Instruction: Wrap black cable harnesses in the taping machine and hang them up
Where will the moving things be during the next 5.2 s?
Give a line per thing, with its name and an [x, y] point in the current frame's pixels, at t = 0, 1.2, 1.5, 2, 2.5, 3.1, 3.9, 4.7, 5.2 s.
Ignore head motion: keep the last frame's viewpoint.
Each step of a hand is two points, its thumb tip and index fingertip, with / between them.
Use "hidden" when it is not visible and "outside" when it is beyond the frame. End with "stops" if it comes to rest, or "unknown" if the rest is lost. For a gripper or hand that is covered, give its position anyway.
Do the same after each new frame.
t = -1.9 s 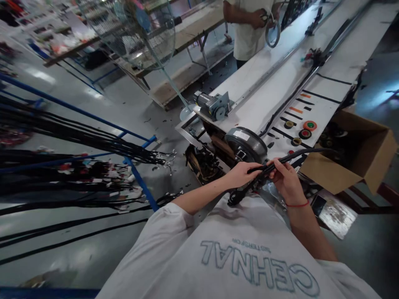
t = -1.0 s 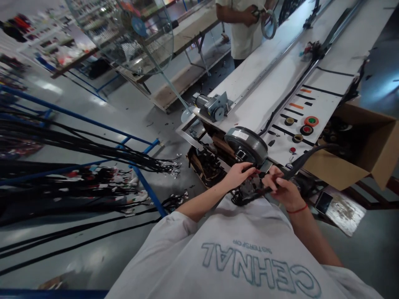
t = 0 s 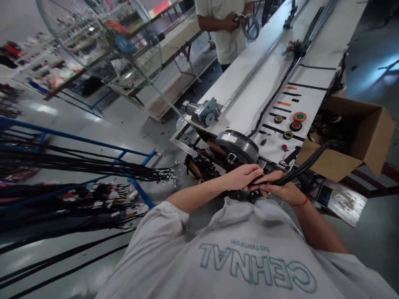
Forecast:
black cable harness: [268, 183] [260, 175] [260, 170] [268, 173] [272, 168] [266, 161] [275, 173] [269, 164] [270, 161]
left hand: [264, 171]/[261, 179] [255, 177]/[260, 180] [258, 176]/[259, 182] [265, 176]/[264, 183] [272, 177]/[267, 185] [262, 169]/[264, 168] [245, 184]/[255, 184] [266, 171]/[265, 166] [270, 162]/[271, 171]
right hand: [261, 186]/[253, 188] [267, 164]/[265, 167] [263, 164]/[262, 167] [279, 155]/[273, 163] [278, 150]/[278, 162] [276, 147]/[272, 152] [305, 145]/[300, 152] [277, 152]/[275, 155] [273, 153]/[268, 156]

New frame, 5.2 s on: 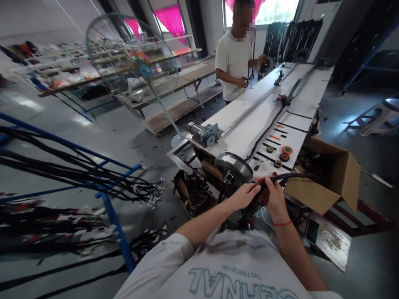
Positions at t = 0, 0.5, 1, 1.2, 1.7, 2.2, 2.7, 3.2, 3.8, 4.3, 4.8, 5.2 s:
black cable harness: [263, 184] [261, 186] [260, 183] [261, 187] [260, 189] [258, 193] [261, 192] [262, 189] [255, 187] [245, 190] [245, 200] [245, 198]
left hand: [263, 185]/[264, 194] [263, 198]/[258, 205] [259, 185]/[260, 194] [259, 189]/[264, 197] [256, 199]/[252, 206] [238, 202]/[251, 204] [254, 205]/[250, 192] [256, 198]/[255, 198] [248, 197]/[248, 207] [235, 194]/[236, 211] [228, 219]/[233, 218] [237, 214]/[232, 220]
right hand: [266, 176]/[261, 180] [267, 174]/[267, 177] [274, 170]/[271, 172] [276, 167]/[275, 174] [275, 162]/[278, 170] [280, 164]/[281, 172] [289, 164]/[290, 172] [287, 163]/[288, 172] [278, 159]/[278, 168] [264, 163]/[268, 169] [264, 169]/[269, 173] [265, 167]/[270, 174]

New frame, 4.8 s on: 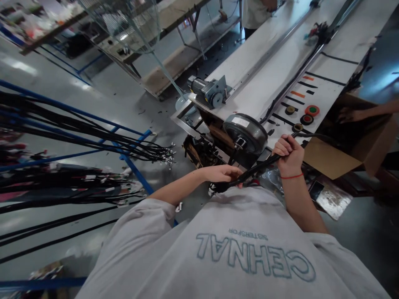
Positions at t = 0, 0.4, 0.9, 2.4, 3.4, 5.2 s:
black cable harness: [259, 167] [258, 165] [254, 166] [266, 163] [264, 159] [284, 171]
left hand: [241, 184]/[245, 183] [249, 179]/[244, 183] [242, 174]/[241, 184] [257, 167]/[261, 178] [248, 169]/[250, 179] [252, 173]/[256, 175]
right hand: [286, 133]/[291, 138] [288, 131]/[293, 140] [281, 134]/[286, 139] [310, 131]/[312, 143] [315, 126]/[315, 132] [337, 128]/[344, 138]

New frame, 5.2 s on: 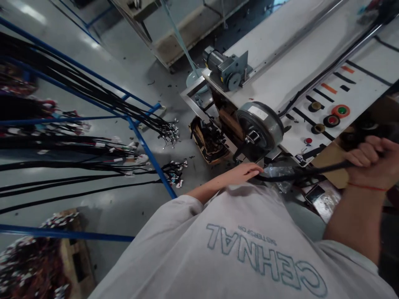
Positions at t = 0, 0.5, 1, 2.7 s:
black cable harness: [293, 175] [246, 161] [237, 156] [234, 153]
left hand: [259, 171]/[261, 173] [241, 156]/[241, 158] [232, 161]/[232, 161] [232, 157]/[230, 162]
right hand: [370, 140]/[375, 152] [314, 160]/[318, 159] [338, 118]/[341, 112] [311, 139]/[324, 143]

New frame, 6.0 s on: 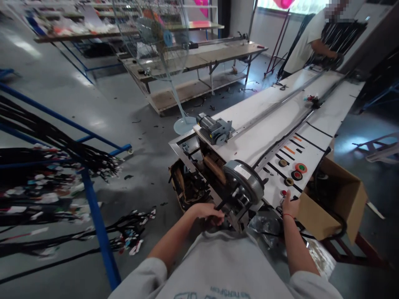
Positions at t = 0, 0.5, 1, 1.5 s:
black cable harness: [222, 205] [213, 209] [216, 205] [221, 197]
left hand: [226, 218]/[219, 221] [207, 218]/[205, 225] [213, 209]/[212, 217] [222, 196]/[220, 208]

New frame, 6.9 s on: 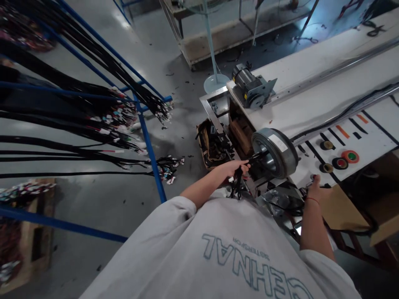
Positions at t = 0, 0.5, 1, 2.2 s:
black cable harness: [242, 169] [244, 168] [255, 165] [301, 139]
left hand: [249, 162]/[249, 168] [251, 158]/[254, 165] [261, 167]/[255, 159] [249, 149]/[248, 148]
right hand: [315, 176]/[328, 183] [291, 128]/[292, 129] [298, 159]/[288, 164] [240, 181]/[251, 163]

